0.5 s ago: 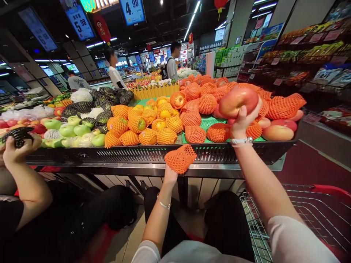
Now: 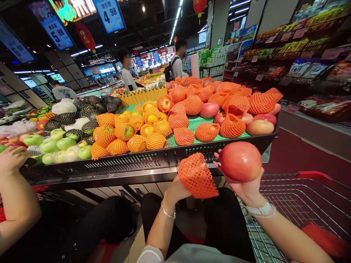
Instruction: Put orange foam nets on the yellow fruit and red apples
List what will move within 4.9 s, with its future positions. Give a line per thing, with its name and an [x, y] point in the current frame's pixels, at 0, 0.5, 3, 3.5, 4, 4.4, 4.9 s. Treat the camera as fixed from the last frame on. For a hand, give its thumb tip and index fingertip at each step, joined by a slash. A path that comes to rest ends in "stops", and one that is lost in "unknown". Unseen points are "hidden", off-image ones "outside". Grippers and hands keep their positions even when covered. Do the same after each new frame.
large red mango: [241, 161] [231, 166] [211, 180] [219, 167] [215, 175] [212, 178] [211, 174]
orange foam net: hidden [206, 178] hidden [211, 168] [208, 178] [209, 179] [210, 175]
right hand: [253, 157]/[231, 147] [244, 169]/[232, 158] [224, 174]/[204, 166] [231, 160]/[215, 163] [230, 170]/[205, 166] [226, 173]/[204, 163] [223, 175]/[211, 159]

